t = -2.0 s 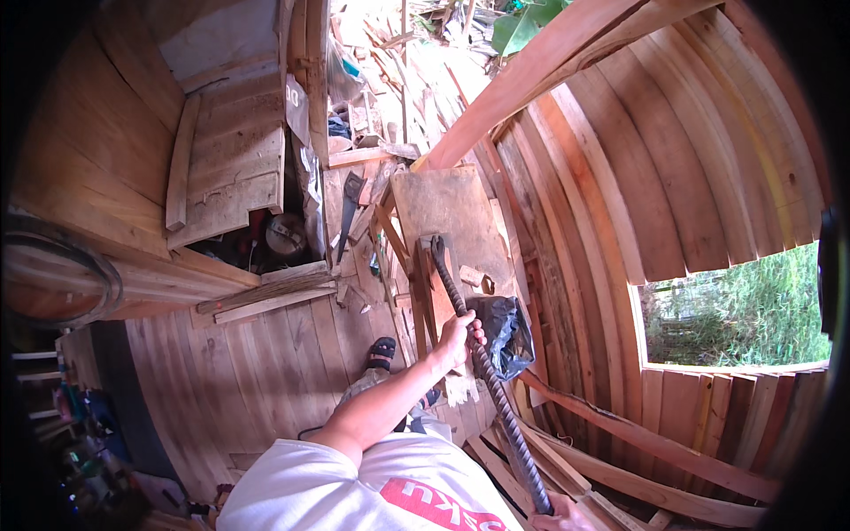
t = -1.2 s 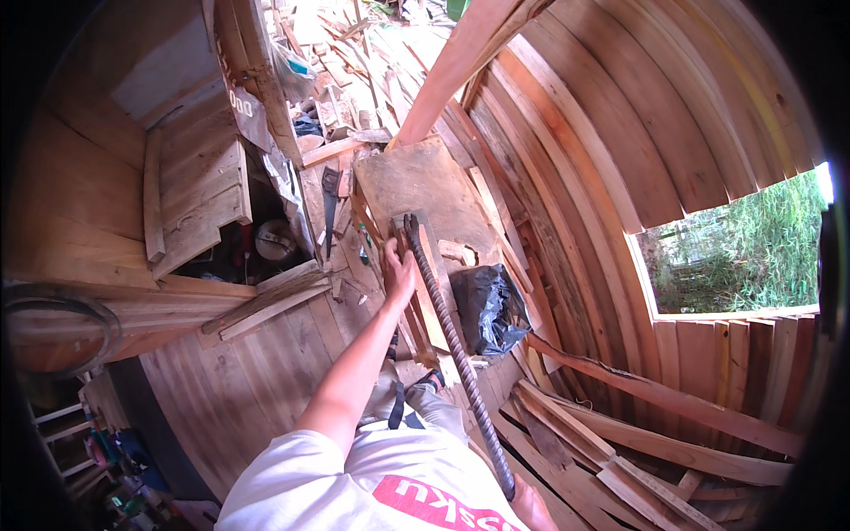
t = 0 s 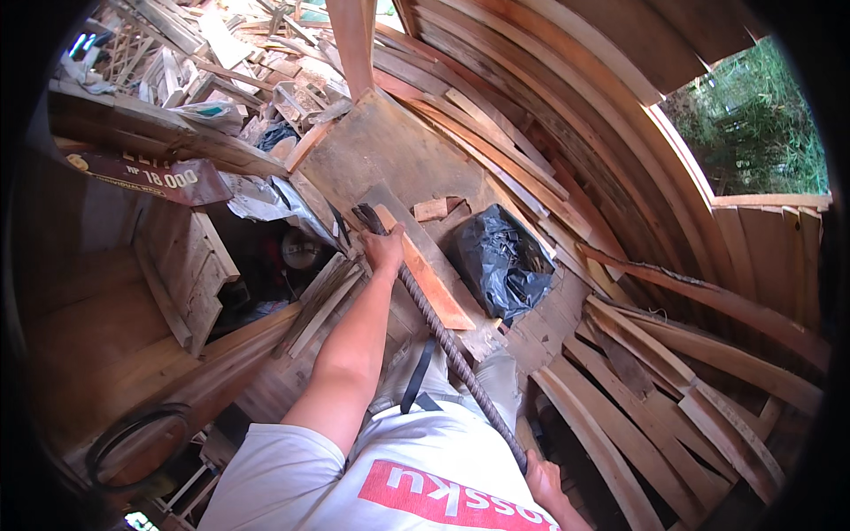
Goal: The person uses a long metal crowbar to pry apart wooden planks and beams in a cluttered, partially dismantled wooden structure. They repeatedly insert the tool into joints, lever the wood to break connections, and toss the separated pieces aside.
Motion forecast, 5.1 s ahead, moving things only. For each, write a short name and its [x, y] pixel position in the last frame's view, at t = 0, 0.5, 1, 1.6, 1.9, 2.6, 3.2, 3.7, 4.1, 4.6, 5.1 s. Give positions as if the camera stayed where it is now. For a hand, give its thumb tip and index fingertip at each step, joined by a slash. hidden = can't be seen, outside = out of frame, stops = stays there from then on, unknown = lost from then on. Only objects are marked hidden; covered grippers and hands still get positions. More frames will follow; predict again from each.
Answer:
long ribbed metal crowbar: [442, 335] [447, 327] [448, 316] [452, 311] [459, 320] [498, 355] [563, 392] [549, 406] [548, 402] [564, 391] [575, 391]
short orange wood block: [425, 269] [426, 271] [427, 268] [431, 265] [432, 264] [421, 273] [421, 273] [419, 272] [408, 266] [407, 264] [398, 277]
left hand: [403, 224]/[372, 230] [405, 223]/[369, 230] [396, 225]/[362, 224] [365, 200]/[372, 202] [369, 198]/[374, 200] [469, 215]/[467, 206] [502, 246]/[497, 239] [425, 276]/[390, 255] [440, 288]/[391, 275] [440, 291]/[392, 275] [392, 306]/[391, 286]
right hand: [522, 468]/[530, 463] [522, 446]/[529, 440] [521, 429]/[524, 423] [514, 428]/[523, 429] [527, 440]/[532, 443] [514, 499]/[517, 498] [519, 502]/[518, 507] [532, 469]/[534, 476] [533, 439]/[535, 447] [559, 411]/[559, 417] [580, 406]/[582, 405]

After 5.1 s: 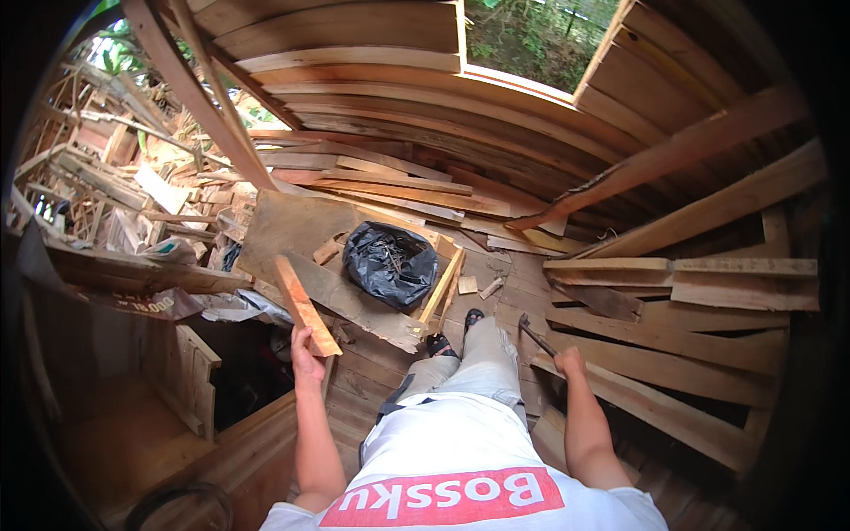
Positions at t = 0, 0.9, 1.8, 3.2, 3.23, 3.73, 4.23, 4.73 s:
long ribbed metal crowbar: [547, 348] [575, 291] [569, 244] [575, 237] [575, 238] [573, 269] [557, 295] [551, 284]
short orange wood block: [304, 307] [446, 181] [432, 193] stops
pale tapered wood piece: hidden hidden [426, 177] [484, 174] [484, 174] [484, 149] [458, 164] [349, 298]
left hand: [308, 330]/[308, 318] [445, 184]/[446, 189] [468, 192]/[460, 186] [468, 178]/[465, 175] [469, 178]/[466, 175] [492, 164]/[489, 161] [462, 188]/[458, 177] [299, 285]/[300, 286]
right hand: [559, 359]/[565, 358] [597, 321]/[595, 315] [605, 256]/[605, 257] [605, 253]/[607, 256] [604, 255]/[606, 257] [603, 303]/[603, 296] [557, 311]/[560, 314] [580, 324]/[586, 325]

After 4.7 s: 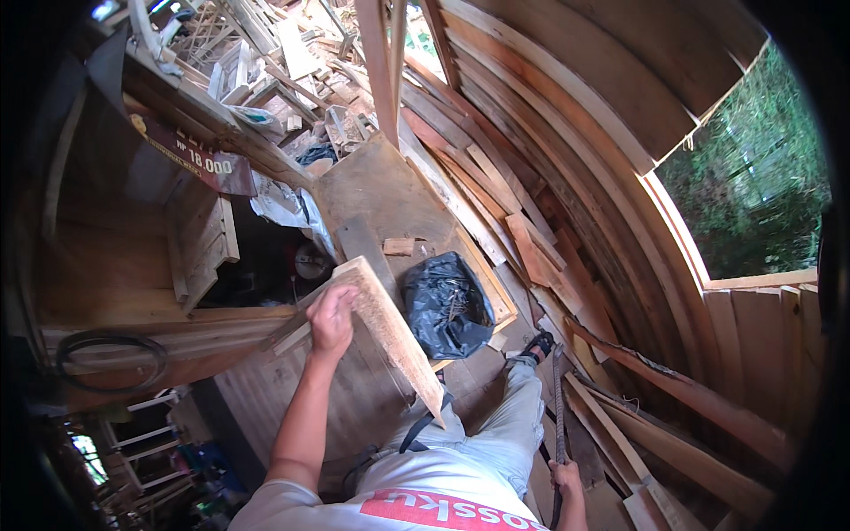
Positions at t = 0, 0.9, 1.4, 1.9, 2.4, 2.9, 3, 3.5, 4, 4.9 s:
long ribbed metal crowbar: [559, 414] [444, 378] [420, 360] [375, 362] [378, 370] [390, 363] [400, 364] [407, 367] [379, 378] [387, 332]
pale tapered wood piece: [392, 332] [397, 317] [393, 316] [385, 313] [382, 316] [381, 315] [383, 317] [382, 307] [333, 298] [356, 176]
left hand: [354, 289]/[354, 289] [370, 257]/[366, 238] [378, 263]/[376, 234] [375, 271]/[382, 236] [376, 273]/[381, 235] [379, 275]/[384, 237] [378, 273]/[384, 237] [364, 270]/[374, 238] [283, 272]/[290, 240] [345, 223]/[330, 224]
right hand: [550, 463]/[554, 467] [484, 517]/[496, 513] [441, 515]/[459, 498] [358, 519]/[381, 503] [353, 526]/[373, 520] [371, 513]/[388, 506] [382, 508]/[405, 514] [401, 505]/[423, 512] [413, 524]/[434, 526] [392, 477]/[417, 480]

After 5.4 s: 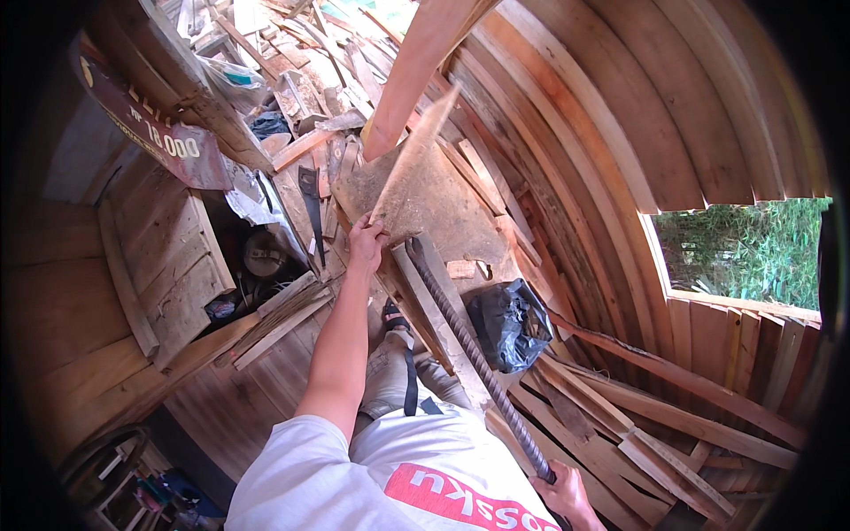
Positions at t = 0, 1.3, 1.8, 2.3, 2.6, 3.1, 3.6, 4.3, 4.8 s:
long ribbed metal crowbar: [479, 360] [475, 352] [476, 347] [462, 354] [455, 364] [443, 365] [435, 374] [431, 377] [440, 381]
pale tapered wood piece: [413, 157] [386, 160] [386, 165] [390, 148] [377, 158] [369, 147] stops
left hand: [382, 222]/[378, 211] [407, 239]/[391, 232] [406, 240]/[392, 233] [400, 162]/[374, 133] [395, 168]/[375, 144] [389, 171]/[368, 147] [385, 168]/[368, 143] [384, 168]/[363, 146] [391, 188]/[370, 163]
right hand: [533, 483]/[548, 480] [527, 477]/[540, 470] [531, 469]/[545, 462] [510, 478]/[524, 474] [513, 486]/[521, 479] [499, 470]/[513, 474] [486, 454]/[495, 454] [483, 462]/[494, 463] [499, 471]/[508, 473]

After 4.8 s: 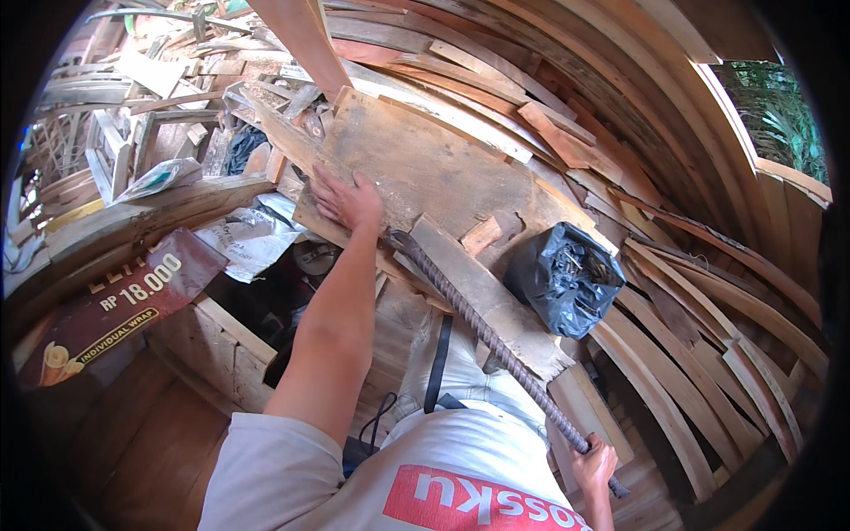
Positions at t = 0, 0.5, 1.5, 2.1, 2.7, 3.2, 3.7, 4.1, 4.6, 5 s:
long ribbed metal crowbar: [505, 356] [494, 349] [492, 347] [494, 338] [497, 333] [500, 329] [502, 346] [499, 340] [492, 344] [495, 333]
left hand: [355, 174]/[313, 166] [353, 176]/[313, 166] [348, 179]/[307, 172] [348, 179]/[307, 173] [345, 175]/[305, 169] [348, 173]/[307, 167] [351, 177]/[311, 168] [337, 163]/[290, 169] [332, 168]/[288, 172] [330, 157]/[287, 160]
right hand: [576, 449]/[586, 448] [572, 438]/[579, 439] [569, 420]/[576, 418] [563, 405]/[570, 404] [560, 399]/[568, 396] [561, 396]/[570, 392] [563, 425]/[572, 424] [571, 414]/[577, 409] [561, 407]/[569, 402] [560, 395]/[567, 394]

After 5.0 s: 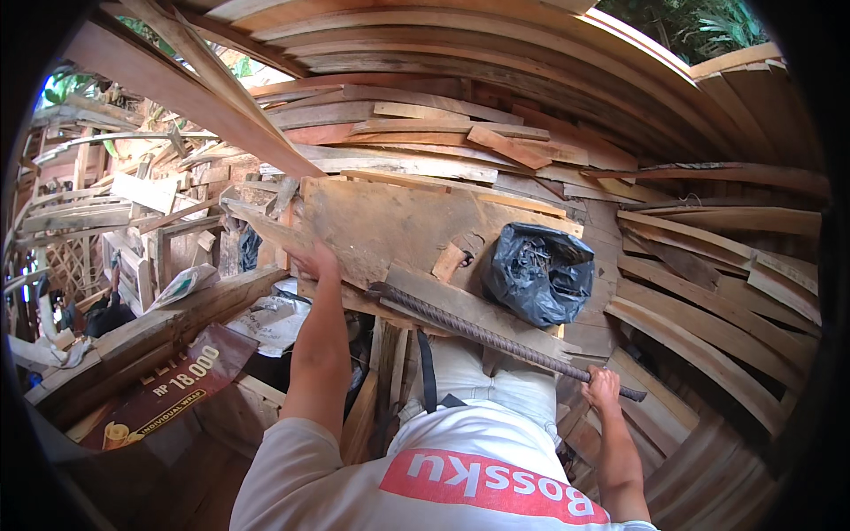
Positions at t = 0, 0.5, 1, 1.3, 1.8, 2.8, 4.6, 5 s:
long ribbed metal crowbar: [505, 345] [503, 347] [500, 348] [480, 319] [366, 201] [377, 245] [494, 324] [486, 322]
pale tapered wood piece: [290, 240] [302, 254] [318, 268] [235, 280] [250, 239] [268, 237] [388, 306] [375, 285]
left hand: [314, 237]/[282, 249] [337, 276]/[324, 246] [322, 289]/[304, 282] [253, 275]/[229, 265] [292, 237]/[250, 237] [305, 247]/[258, 236] [368, 296]/[359, 283] [345, 267]/[336, 258]
right hand: [585, 384]/[592, 381] [579, 395]/[584, 390] [581, 405]/[584, 398] [581, 408]/[586, 401] [557, 430]/[575, 419] [542, 421]/[557, 412] [585, 435]/[608, 442] [578, 434]/[597, 440]

